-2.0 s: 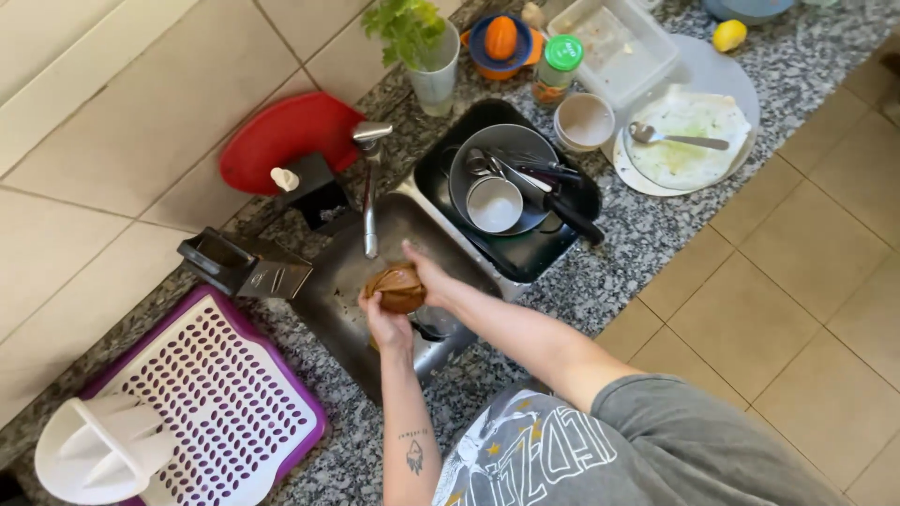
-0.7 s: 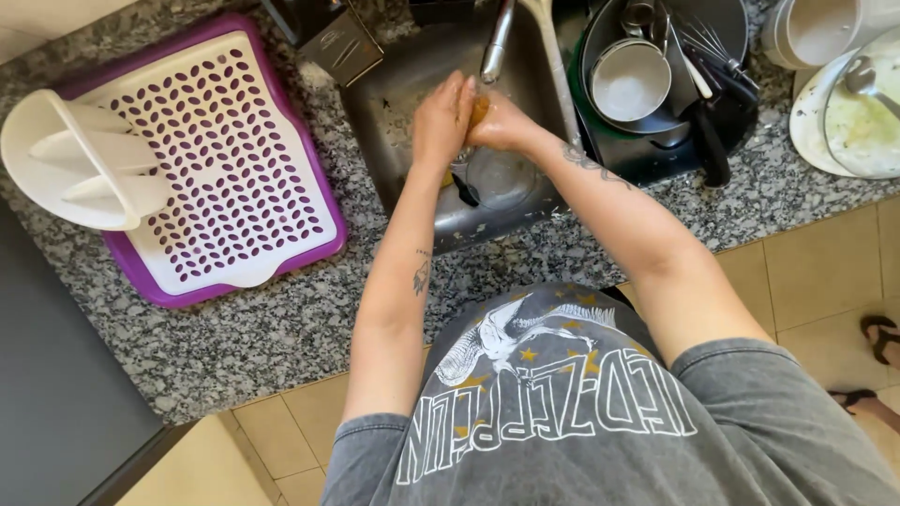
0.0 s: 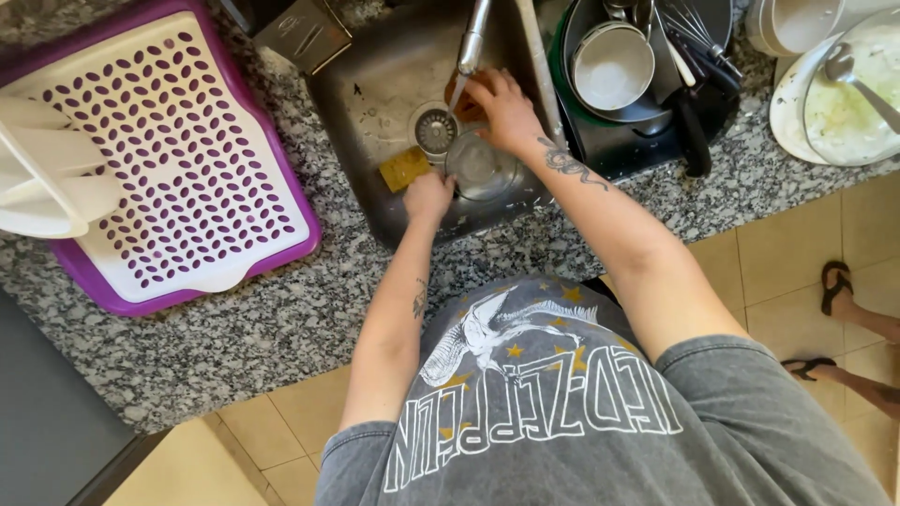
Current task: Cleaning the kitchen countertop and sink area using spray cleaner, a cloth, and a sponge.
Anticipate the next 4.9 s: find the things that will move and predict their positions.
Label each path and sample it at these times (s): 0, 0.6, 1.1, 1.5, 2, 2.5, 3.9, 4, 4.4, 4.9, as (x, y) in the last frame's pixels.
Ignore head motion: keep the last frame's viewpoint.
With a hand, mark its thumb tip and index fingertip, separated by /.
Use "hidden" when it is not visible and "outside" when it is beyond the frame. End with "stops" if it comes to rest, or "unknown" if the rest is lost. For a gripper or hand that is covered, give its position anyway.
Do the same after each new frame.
orange cloth: (468, 103) (472, 107) (508, 201) (404, 235) (478, 154) (506, 159) (458, 94) (461, 90) (447, 94) (465, 107)
clear glass bowl: (480, 164) (453, 148) (413, 144) (388, 141) (397, 147) (408, 149) (475, 147) stops
left hand: (455, 174)/(439, 183) (418, 175)/(418, 191) (385, 178)/(395, 195) (365, 177)/(381, 191) (372, 189)/(386, 200) (380, 186)/(392, 201) (446, 151)/(438, 162) (433, 116)/(433, 125) (440, 76)/(449, 83) (424, 95)/(428, 82)
right hand: (479, 133)/(467, 81) (480, 113)/(461, 96) (492, 200)/(506, 200) (385, 235)/(392, 231) (483, 174)/(476, 169) (511, 173)/(507, 166) (441, 72)/(455, 59) (430, 79)/(449, 53) (454, 34)/(447, 50) (457, 83)/(468, 81)

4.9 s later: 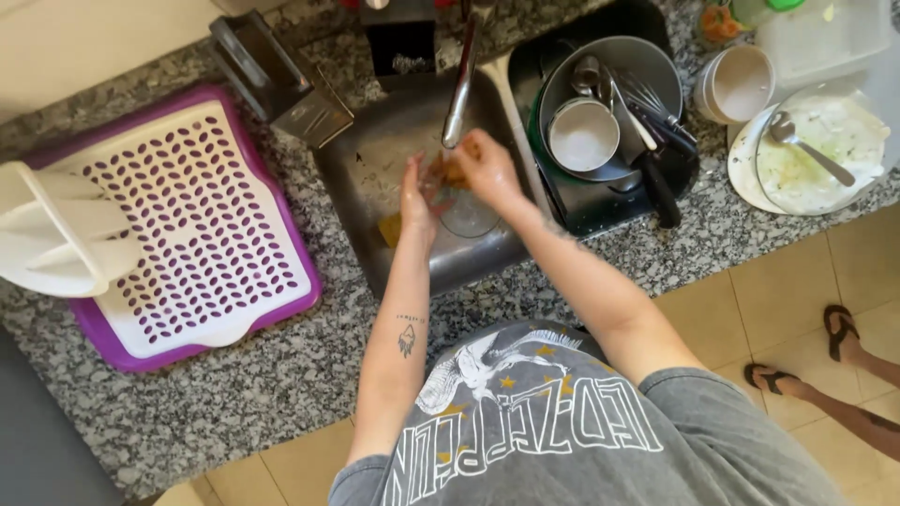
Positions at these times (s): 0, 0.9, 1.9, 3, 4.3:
orange cloth: (451, 170) (449, 159) (477, 181) (475, 166) (469, 168)
left hand: (415, 161)/(419, 150) (421, 152)/(421, 142) (472, 173)/(451, 149) (464, 165)/(458, 155) (444, 151)/(445, 151)
right hand: (443, 151)/(454, 149) (466, 118)/(466, 123) (459, 158)/(455, 145) outside outside

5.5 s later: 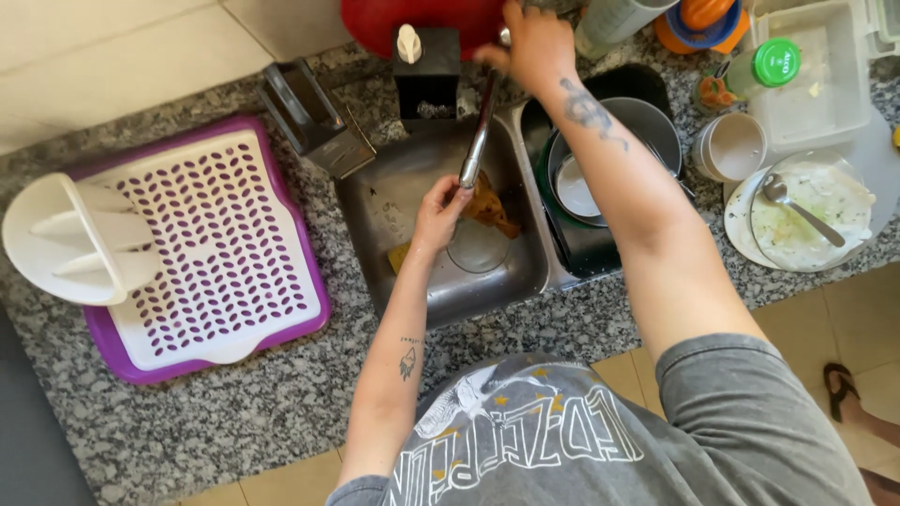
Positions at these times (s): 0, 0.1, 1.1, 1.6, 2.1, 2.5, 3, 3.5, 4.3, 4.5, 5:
orange cloth: (488, 207) (485, 208) (476, 218) (516, 244) (508, 230) (516, 230) (492, 229) (488, 209) (503, 214) (504, 235) (526, 240)
chrome faucet handle: (506, 37) (525, 34) stops
left hand: (468, 188)/(468, 189) (460, 191)/(460, 189) (459, 197)/(455, 186) (518, 239)/(523, 217) (483, 207)/(496, 180) (509, 218)/(506, 209) (462, 198)/(461, 189) (450, 202)/(454, 190) (456, 217)/(453, 208) (457, 220)/(464, 211) (503, 238)/(501, 214)
right hand: (478, 47)/(509, 3) (504, 59)/(535, 7) (518, 210)/(508, 205) (545, 233)/(534, 217) (544, 229)/(536, 218) (554, 232)/(544, 230) (537, 226)/(545, 196) (525, 210)/(513, 205) (581, 203)/(570, 183) (539, 233)/(554, 208) (562, 221)/(575, 195)

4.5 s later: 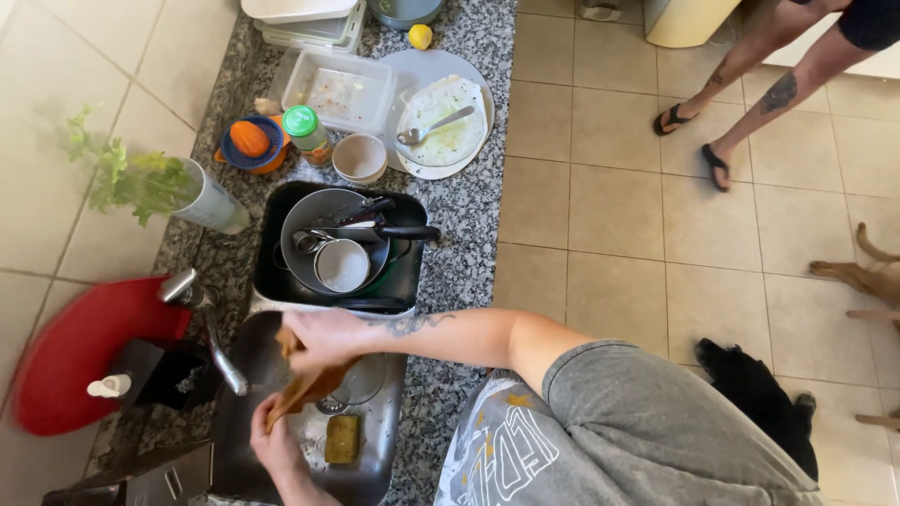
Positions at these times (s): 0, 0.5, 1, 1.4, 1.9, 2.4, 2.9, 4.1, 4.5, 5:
orange cloth: (307, 379) (320, 363) (290, 406) (292, 378) (301, 379) (313, 380) (329, 399) (357, 417) outside (387, 449)
left hand: (288, 407)/(283, 397) (323, 374)/(308, 363) (275, 417)/(253, 417) (316, 414)/(306, 401) (315, 397)/(314, 401) (333, 380)/(330, 382) (365, 405)/(336, 402) outside/(318, 505) outside outside
right hand: (289, 367)/(290, 339) (295, 341)/(275, 325) (307, 413)/(297, 400) (290, 404)/(285, 399) (339, 396)/(328, 389) (285, 381)/(292, 382) (346, 364)/(315, 377) (349, 314)/(349, 292) (388, 328)/(391, 318) (452, 386)/(412, 386)

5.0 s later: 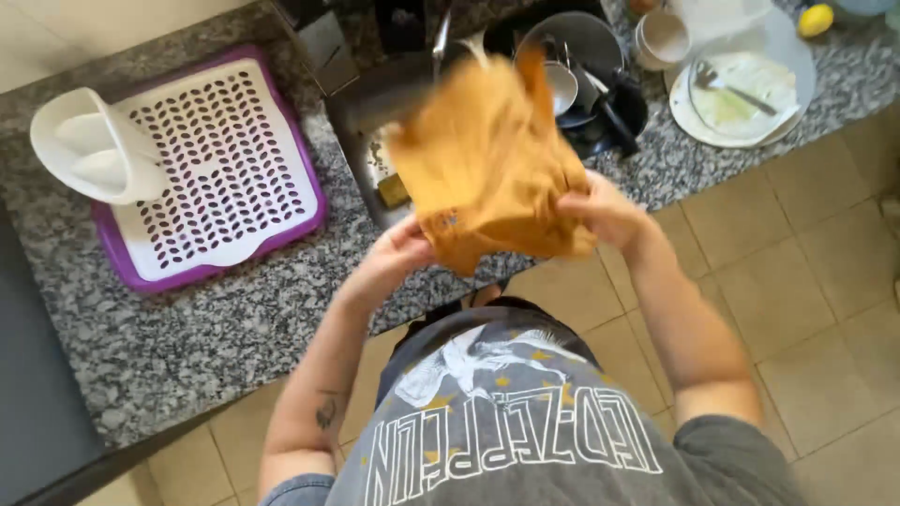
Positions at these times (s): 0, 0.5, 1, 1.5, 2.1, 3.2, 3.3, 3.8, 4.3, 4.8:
orange cloth: (488, 166) (455, 159) (473, 240) (477, 235) (535, 214) (494, 227) (479, 232) (465, 217) (485, 207) (521, 233)
yellow sponge: (394, 190) (394, 190) (394, 190) (394, 190) (394, 190) (394, 190) (394, 190) (394, 174) (403, 169) (463, 152)
left hand: (413, 226)/(448, 204) (377, 211)/(356, 196) (449, 258)/(436, 233) (446, 254)/(427, 208) (521, 221)/(502, 164) (455, 247)/(430, 225) (425, 248)/(400, 225) (402, 178)/(398, 166) (415, 175)/(397, 161) (494, 199)/(496, 190)
right hand: (571, 187)/(538, 163) (588, 152)/(595, 143) (504, 225)/(508, 197) (503, 239)/(517, 191) (627, 224)/(666, 177) (525, 208)/(507, 184) (510, 205)/(493, 182) (491, 216)/(481, 204) (516, 200)/(513, 193) (604, 222)/(614, 180)

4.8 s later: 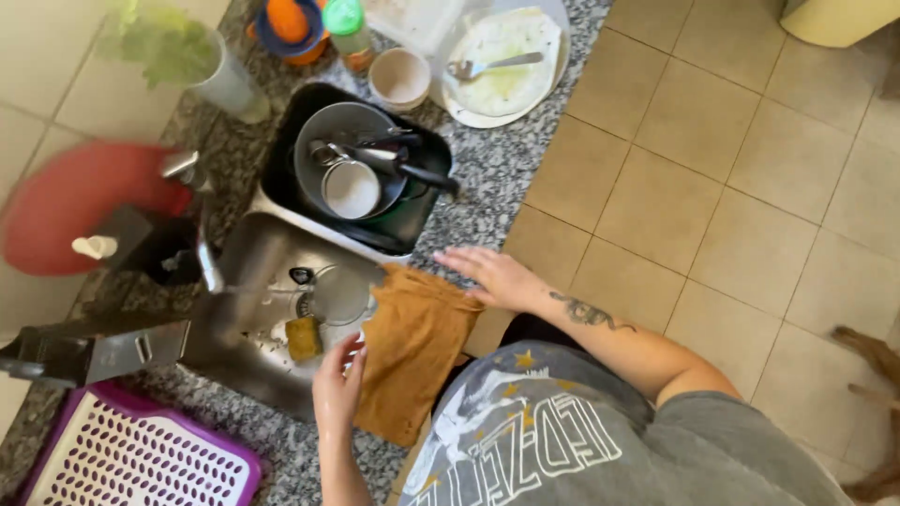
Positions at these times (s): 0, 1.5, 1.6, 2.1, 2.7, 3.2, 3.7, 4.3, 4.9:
left hand: (363, 346)/(361, 332) outside outside outside outside outside outside outside outside
right hand: (466, 286)/(441, 253) outside outside outside outside outside outside outside outside

